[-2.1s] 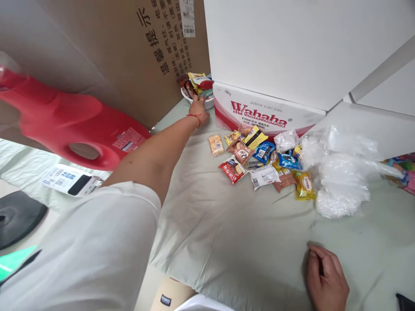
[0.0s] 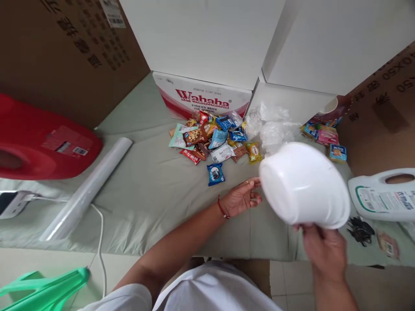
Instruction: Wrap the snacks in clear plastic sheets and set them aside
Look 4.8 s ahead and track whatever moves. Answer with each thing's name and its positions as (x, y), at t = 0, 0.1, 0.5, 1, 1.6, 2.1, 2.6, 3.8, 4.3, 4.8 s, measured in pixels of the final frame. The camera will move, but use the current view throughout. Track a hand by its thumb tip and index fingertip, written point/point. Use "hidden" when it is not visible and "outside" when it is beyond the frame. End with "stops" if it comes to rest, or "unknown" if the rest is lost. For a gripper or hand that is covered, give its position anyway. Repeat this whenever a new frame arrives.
white plastic bowl: (303, 186) (329, 173) (340, 166) (335, 151) (327, 150) (328, 140) hidden (326, 143) stops
clear plastic sheet: hidden hidden hidden hidden hidden hidden hidden (258, 188) (260, 199) (263, 209)
left hand: (253, 184)/(262, 183) (255, 185)/(263, 184) (251, 185)/(255, 185) (251, 183)/(255, 184) (251, 184)/(254, 184) (251, 185)/(254, 184) (250, 187)/(254, 185) (249, 184)/(246, 186) (245, 178)/(241, 181) (255, 185)/(249, 182)
right hand: (304, 221)/(301, 219) (327, 205)/(326, 205) (335, 177)/(333, 179) (329, 158)/(332, 158) (321, 157)/(323, 157) (318, 147)/(321, 146) unknown

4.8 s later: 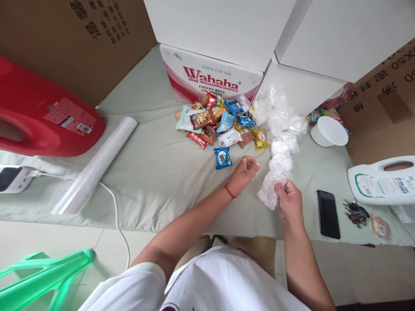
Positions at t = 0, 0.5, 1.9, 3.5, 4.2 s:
clear plastic sheet: (270, 191) (254, 186) (229, 195) (224, 208) (216, 212)
left hand: (265, 166)/(257, 165) (242, 184)/(237, 186) (198, 176)/(197, 178) (185, 222)/(181, 228) (143, 259)/(138, 263)
right hand: (274, 182)/(275, 186) (268, 197)/(266, 195) (265, 196)/(265, 198) (266, 216)/(263, 219) (249, 183)/(249, 184)

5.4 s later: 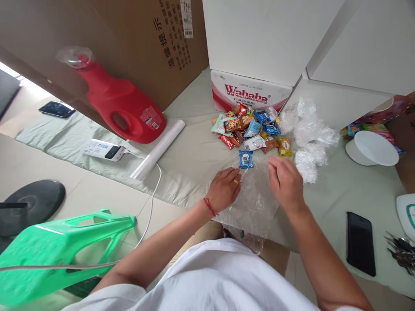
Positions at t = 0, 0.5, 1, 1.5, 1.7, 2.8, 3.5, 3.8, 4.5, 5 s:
clear plastic sheet: (246, 200) (244, 201) (241, 197) (237, 196) (239, 197) (236, 198) (239, 201) stops
mint green snack packet: (219, 124) (219, 124) (219, 124) (219, 124) (219, 124) (243, 164) (233, 182) (238, 188) (238, 188) (238, 194)
brown cookie packet: (232, 125) (232, 125) (232, 125) (232, 125) (228, 125) (247, 164) (231, 189) (262, 180) (245, 185) (242, 183)
left hand: (240, 184)/(242, 178) (224, 183)/(222, 170) (222, 177)/(226, 166) stops
right hand: (266, 170)/(260, 160) (286, 186)/(285, 180) (269, 136)/(268, 127) (248, 133)/(242, 128) (228, 130)/(226, 119) (237, 172)/(238, 152) (235, 195)/(231, 183) (260, 187)/(261, 176) (252, 188)/(242, 177) (236, 189)/(225, 194)

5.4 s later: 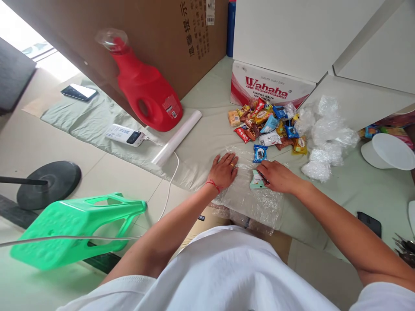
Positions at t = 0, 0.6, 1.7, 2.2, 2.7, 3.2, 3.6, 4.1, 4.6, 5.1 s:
clear plastic sheet: (252, 192) (251, 192) (249, 190) (249, 188) (248, 189) (242, 181) (244, 180) (244, 178) (240, 175) (243, 178)
mint green snack packet: (257, 181) (243, 181) stops
brown cookie packet: (254, 175) (250, 173) (244, 178) (245, 177) (245, 177) (245, 177) (245, 174) stops
left hand: (237, 168)/(239, 158) (234, 165)/(237, 157) (227, 165)/(231, 160) (228, 168)/(231, 160) (223, 166)/(227, 159) (223, 162)/(226, 159) (217, 187)/(223, 176) (228, 181)/(229, 179) (215, 167)/(213, 166) (244, 162)/(230, 146)
right hand: (266, 179)/(260, 174) (247, 179)/(244, 166) (245, 183)/(244, 170) (246, 172)/(245, 168) (246, 221)/(249, 195) (257, 180)/(252, 178) (252, 168)/(251, 169) stops

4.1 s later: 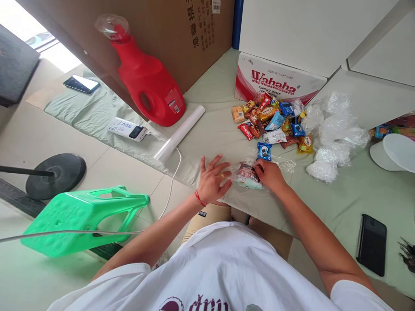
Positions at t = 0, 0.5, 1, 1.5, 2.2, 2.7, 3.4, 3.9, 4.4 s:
brown cookie packet: (248, 173) (247, 171) (247, 172) (246, 171) (247, 171) (247, 172) (251, 184) stops
left hand: (231, 179)/(232, 177) (217, 165)/(215, 163) (247, 160)/(234, 143) (233, 149)/(231, 154) (262, 231)/(257, 232) (239, 173)/(243, 168) (245, 184)/(248, 177) stops
right hand: (255, 166)/(254, 168) (254, 166)/(250, 165) (254, 167)/(250, 168) (252, 168)/(250, 168) (253, 168)/(251, 169) (252, 168)/(250, 170) (255, 175)/(250, 174) (250, 159)/(249, 156) (258, 177)/(253, 169)

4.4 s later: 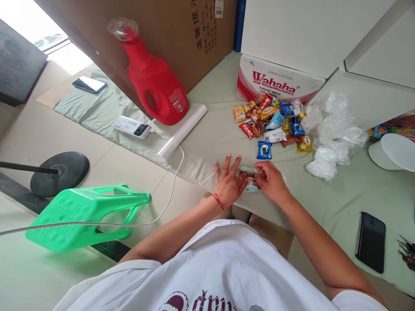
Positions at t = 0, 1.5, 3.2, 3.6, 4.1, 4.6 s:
clear plastic sheet: (249, 179) (237, 182) (254, 187) (256, 183) (244, 176) (242, 179)
left hand: (246, 180)/(247, 174) (223, 172)/(219, 172) unknown
right hand: (258, 173)/(254, 166) (249, 183)/(239, 182) (248, 198)/(242, 193) (269, 180)/(273, 174) (252, 173)/(252, 177) (249, 174)/(247, 178)

